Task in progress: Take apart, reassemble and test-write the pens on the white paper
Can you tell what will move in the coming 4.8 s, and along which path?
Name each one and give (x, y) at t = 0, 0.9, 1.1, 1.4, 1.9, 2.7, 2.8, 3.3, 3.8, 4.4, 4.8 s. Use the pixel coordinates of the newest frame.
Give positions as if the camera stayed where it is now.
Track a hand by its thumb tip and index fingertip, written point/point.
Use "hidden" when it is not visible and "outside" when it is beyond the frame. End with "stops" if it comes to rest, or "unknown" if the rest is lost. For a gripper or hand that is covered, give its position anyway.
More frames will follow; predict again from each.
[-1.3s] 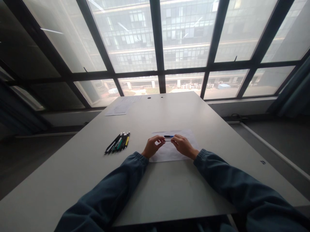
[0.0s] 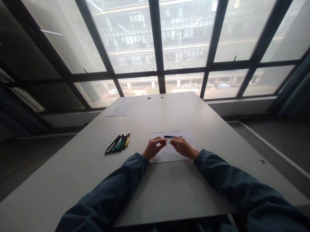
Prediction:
blue pen with black grip: (172, 137) (172, 137) (172, 137) (172, 137) (173, 137) (175, 136) (175, 135) (177, 133) (177, 135) (172, 138) (171, 139)
thin pen refill: (169, 142) (168, 143) (169, 143) (168, 141) (164, 135) (163, 134) (161, 133) (161, 133) (162, 135) hidden hidden
left hand: (167, 144)/(168, 142) (167, 145)/(167, 144) (166, 144)/(167, 144) (165, 142)/(165, 142) (161, 138)/(161, 138) (160, 137)/(160, 137) (158, 136)/(159, 136) (158, 135)/(158, 136) (158, 136)/(159, 136) (162, 139)/(163, 139) (162, 140)/(164, 139)
right hand: (171, 143)/(170, 145) (171, 144)/(170, 146) (171, 143)/(168, 140) (178, 136)/(174, 131) (176, 139)/(174, 135) (177, 138)/(175, 137) (178, 137)/(176, 136) (180, 135)/(178, 134) (181, 135)/(178, 135) (175, 139)/(172, 138) (173, 141)/(172, 140)

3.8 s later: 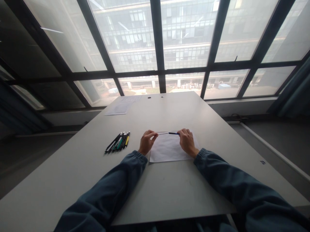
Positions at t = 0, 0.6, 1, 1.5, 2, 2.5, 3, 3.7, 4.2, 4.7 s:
blue pen with black grip: (177, 134) (171, 137) stops
left hand: (158, 135)/(159, 136) (161, 138)/(162, 138) (162, 139)/(164, 138) (164, 141)/(164, 137) (164, 142)/(164, 139) (164, 142)/(164, 139) (164, 142)/(164, 139) (160, 136)/(159, 142) (161, 137)/(160, 140) (162, 138)/(161, 138)
right hand: (180, 135)/(177, 134) (174, 138)/(172, 138) (173, 140)/(171, 139) (172, 140)/(171, 140) (172, 141)/(171, 141) (171, 142)/(171, 140) (171, 141)/(172, 142) stops

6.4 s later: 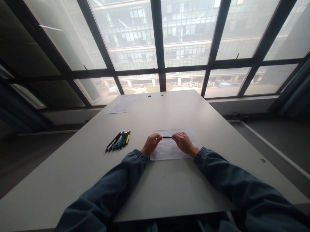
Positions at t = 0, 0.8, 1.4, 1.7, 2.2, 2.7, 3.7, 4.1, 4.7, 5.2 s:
blue pen with black grip: (171, 137) (171, 138) (171, 138) (171, 138) (171, 138) (171, 138) (170, 134) (176, 134) (182, 136) (182, 137)
right hand: (172, 138)/(172, 139) (172, 138)/(173, 139) (172, 138)/(172, 139) (172, 138)/(172, 139) (172, 138)/(172, 139) (173, 138)/(173, 140) (179, 131)/(177, 131) (180, 129)/(179, 132) (189, 125)/(187, 133) (187, 126)/(188, 134)

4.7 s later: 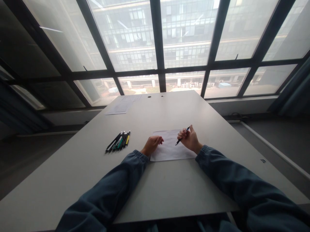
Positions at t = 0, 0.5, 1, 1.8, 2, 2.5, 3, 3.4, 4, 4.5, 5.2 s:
blue pen with black grip: (183, 136) (183, 137) (184, 136) (188, 132) (186, 133) (179, 133) (180, 133) (176, 139) (171, 134) stops
left hand: (162, 137)/(163, 143) (162, 137)/(163, 143) (162, 136)/(163, 138) (167, 148)/(168, 138) (167, 148)/(168, 140) (167, 148)/(169, 139) (167, 148)/(169, 139) (166, 142)/(167, 135) (164, 138)/(164, 136) stops
right hand: (190, 124)/(188, 132) (188, 126)/(188, 134) (188, 125)/(181, 128) (181, 130)/(182, 130) (177, 132)/(178, 132) (173, 136)/(174, 137) (174, 134)/(175, 136) (171, 139)/(168, 138) (173, 136)/(173, 133) (174, 134)/(174, 129) (174, 135)/(174, 130)

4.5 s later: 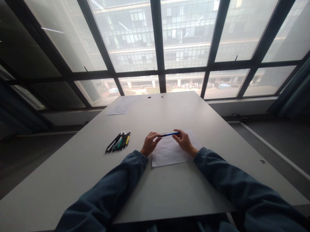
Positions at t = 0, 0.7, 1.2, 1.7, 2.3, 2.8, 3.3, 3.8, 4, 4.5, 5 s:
blue pen with black grip: (170, 135) (169, 135) (168, 135) (178, 124) (206, 124) (206, 124) (207, 124) (206, 124) (206, 124) (205, 122) (206, 125)
left hand: (162, 137)/(162, 137) (162, 138)/(162, 137) (160, 136)/(160, 135) (156, 135)/(156, 129) (156, 137)/(159, 133) (159, 138)/(161, 138) (163, 144)/(164, 141) stops
right hand: (173, 135)/(174, 130) (173, 136)/(173, 131) (172, 137)/(172, 134) (183, 127)/(183, 126) (208, 125)/(210, 126) (208, 127)/(210, 128) (208, 128)/(209, 128) (209, 126)/(210, 127) (210, 127)/(210, 127) (207, 123)/(205, 122) (184, 136)/(181, 137)

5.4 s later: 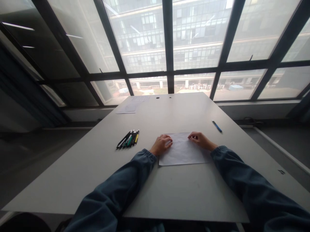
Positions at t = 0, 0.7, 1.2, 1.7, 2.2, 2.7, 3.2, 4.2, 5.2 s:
black pen with clear barrel: hidden hidden hidden hidden (139, 132) (158, 136) (176, 138) (177, 133) (177, 133)
left hand: (172, 143)/(173, 142) (150, 132)/(151, 132) (135, 131)/(133, 132) (134, 130)/(133, 132) (141, 123)/(140, 124) (157, 127)/(158, 125) (167, 132)/(167, 132) stops
right hand: (191, 139)/(189, 140) (191, 139)/(189, 140) (191, 139)/(189, 140) (191, 139)/(189, 140) (191, 139)/(189, 140) (191, 137)/(189, 138) (185, 146)/(183, 138) (187, 133)/(188, 133) (187, 133)/(188, 133)

